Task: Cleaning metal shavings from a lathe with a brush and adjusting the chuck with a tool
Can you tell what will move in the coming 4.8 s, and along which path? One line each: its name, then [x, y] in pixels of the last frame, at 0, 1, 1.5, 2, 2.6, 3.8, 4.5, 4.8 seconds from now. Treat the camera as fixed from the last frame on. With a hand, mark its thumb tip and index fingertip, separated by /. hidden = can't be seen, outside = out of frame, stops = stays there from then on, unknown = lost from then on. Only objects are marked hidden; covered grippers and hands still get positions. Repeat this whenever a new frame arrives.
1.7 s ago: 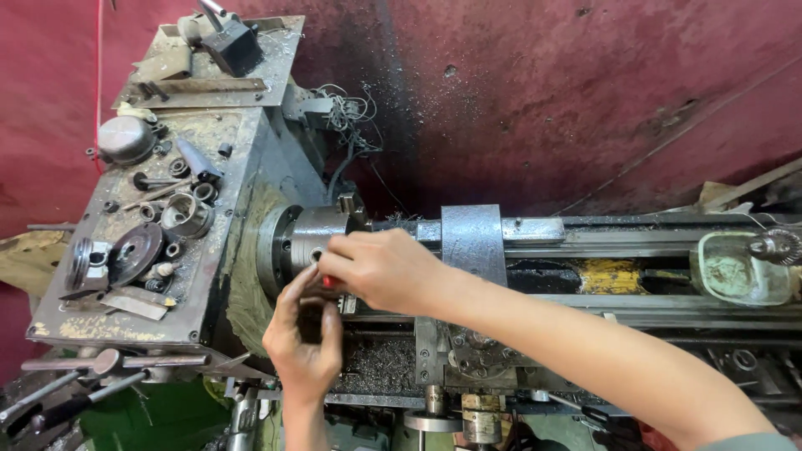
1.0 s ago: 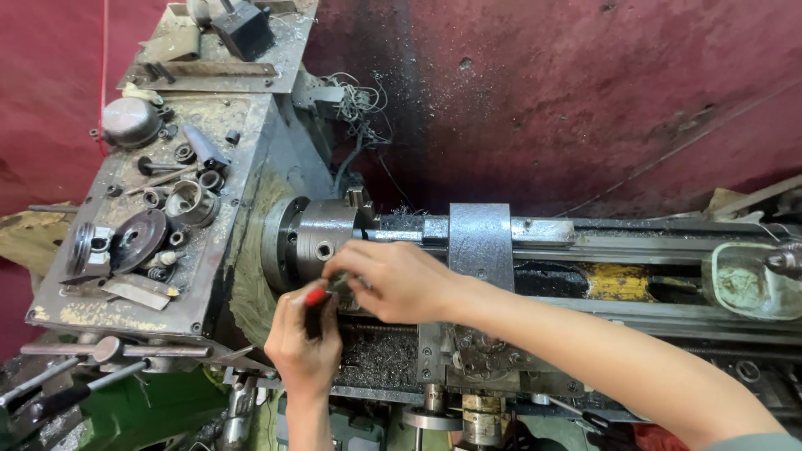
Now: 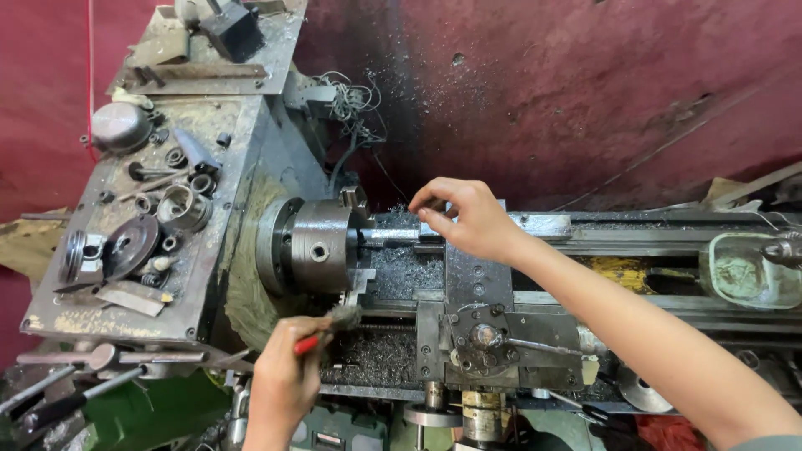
red-tipped paintbrush: [326, 331] [324, 335] [306, 339] [321, 323] [339, 318] [349, 278] [340, 310] [340, 325]
left hand: [321, 339]/[321, 332] [327, 345]/[319, 339] [318, 346]/[300, 347] [323, 331]/[317, 329] [344, 326]/[340, 317] [352, 282]/[349, 272] [343, 315]/[336, 314] [340, 333]/[343, 323]
right hand: [422, 212]/[414, 213] [341, 194]/[368, 216] [359, 189]/[381, 201] [337, 252]/[346, 238] [347, 198]/[356, 186] [416, 285]/[404, 260] [473, 312]/[462, 279] [538, 342]/[530, 328]

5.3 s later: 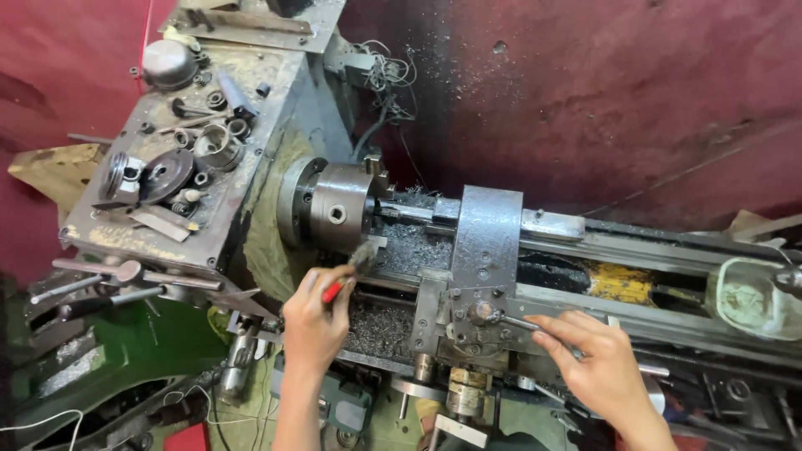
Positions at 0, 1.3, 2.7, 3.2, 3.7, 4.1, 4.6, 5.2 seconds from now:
red-tipped paintbrush: [348, 272] [363, 245] [355, 248] [347, 259] [352, 260] [360, 239] [374, 231] [370, 232]
left hand: [349, 282]/[352, 271] [361, 254]/[364, 243] [351, 254]/[355, 245] [345, 264]/[347, 258] [352, 263]/[356, 261] [363, 244]/[364, 238] [378, 235]/[377, 228] [369, 237]/[373, 230]

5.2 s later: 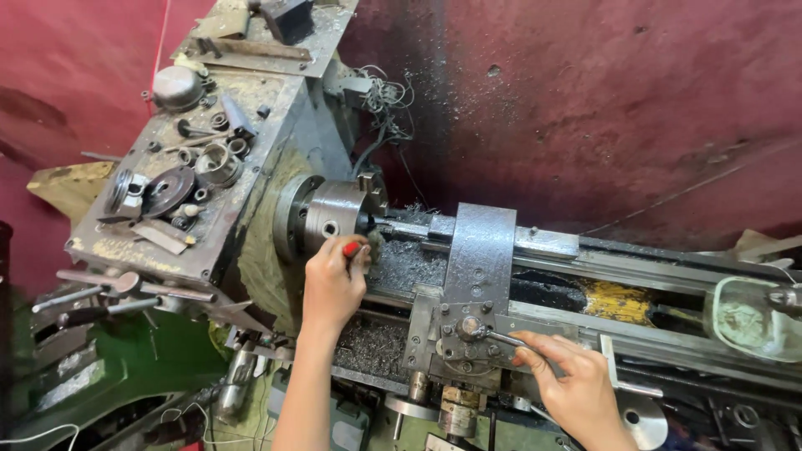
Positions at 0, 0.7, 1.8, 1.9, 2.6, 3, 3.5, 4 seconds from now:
red-tipped paintbrush: [361, 247] [321, 302] [351, 253] [357, 247] [359, 293] [388, 269] [417, 254] [424, 252]
left hand: [359, 252]/[363, 245] [318, 305]/[321, 299] [347, 254]/[353, 251] [355, 253]/[359, 245] [363, 299]/[361, 291] [390, 276]/[394, 259] [422, 258]/[420, 233] [349, 284]/[334, 262]
right hand: [521, 351]/[514, 338] [521, 353]/[513, 337] [519, 353]/[513, 338] [519, 354]/[511, 338] [520, 353]/[513, 337] [517, 359]/[514, 338] [416, 275]/[420, 260] [416, 259]/[406, 252]

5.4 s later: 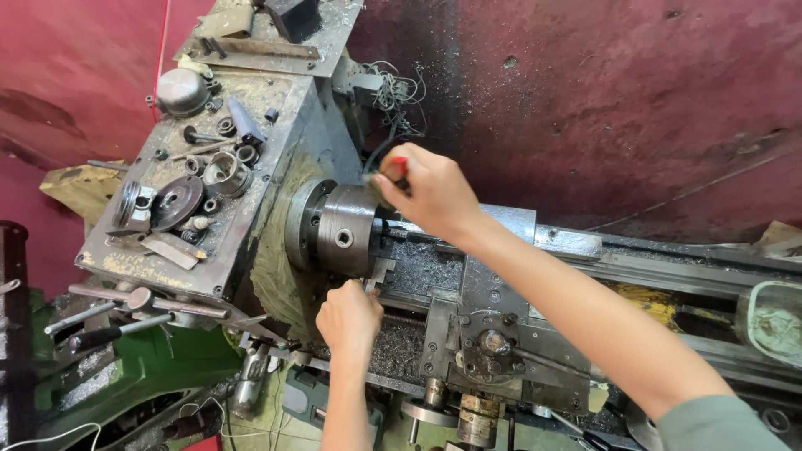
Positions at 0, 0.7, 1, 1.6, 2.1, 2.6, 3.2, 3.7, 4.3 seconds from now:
red-tipped paintbrush: [387, 177] [385, 184] [399, 175] [390, 163] [400, 160] [437, 182] [427, 203] [423, 193] [447, 171]
right hand: [378, 176]/[386, 174] [376, 186]/[394, 191] [387, 174]/[406, 178] [384, 169]/[391, 169] [390, 164]/[393, 161] [430, 189]/[432, 184] [418, 208]/[416, 206] [417, 195]/[419, 194] [443, 168]/[446, 169]

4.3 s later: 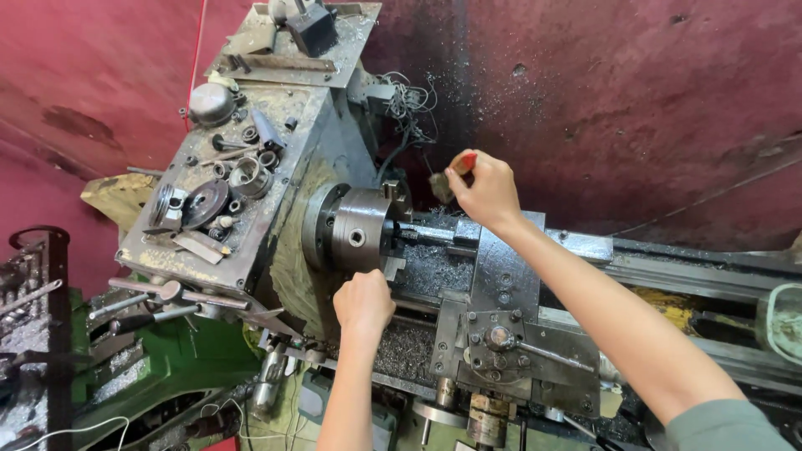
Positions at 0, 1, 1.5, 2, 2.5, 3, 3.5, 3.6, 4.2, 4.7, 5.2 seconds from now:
red-tipped paintbrush: [454, 173] [421, 206] [411, 180] [415, 147] [394, 149] [406, 159] [409, 192] [399, 188] [417, 174] [421, 181] [366, 187]
left hand: [385, 294]/[376, 294] [380, 294]/[377, 293] [377, 297]/[376, 295] [376, 295]/[378, 296] [375, 296]/[378, 299] [376, 296]/[377, 295] [378, 295]/[379, 298] [378, 296]/[380, 298] [379, 296]/[379, 298] [385, 295]/[371, 290] [323, 232]/[311, 215]
right hand: [449, 170]/[452, 171] [415, 207]/[416, 205] [408, 179]/[411, 181] [411, 148]/[411, 144] [387, 151]/[390, 147] [401, 160]/[408, 156] [401, 198]/[413, 193] [386, 197]/[396, 193] [406, 177]/[408, 173] [416, 184]/[418, 179] [358, 193]/[364, 185]

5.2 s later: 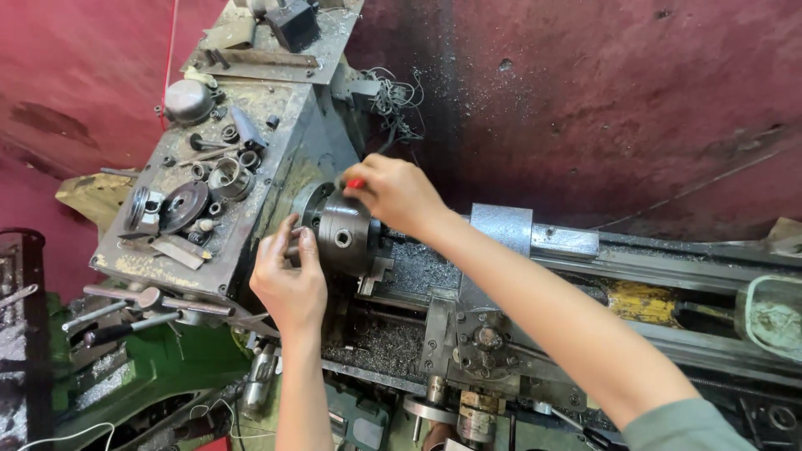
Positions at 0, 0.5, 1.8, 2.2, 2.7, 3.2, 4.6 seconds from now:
red-tipped paintbrush: [352, 185] [341, 240] [328, 272] [325, 258] [323, 252] [335, 285] [308, 192]
left hand: [309, 233]/[296, 216] [325, 261]/[309, 225] [315, 298]/[311, 287] [318, 288]/[307, 277] [314, 269]/[309, 259] [328, 290]/[329, 276] [361, 294]/[344, 287]
right hand: [344, 192]/[350, 183] [345, 255]/[353, 236] [375, 178]/[382, 176] [392, 176]/[391, 167] [363, 226]/[351, 210] [348, 275]/[338, 268] [312, 193]/[299, 192]

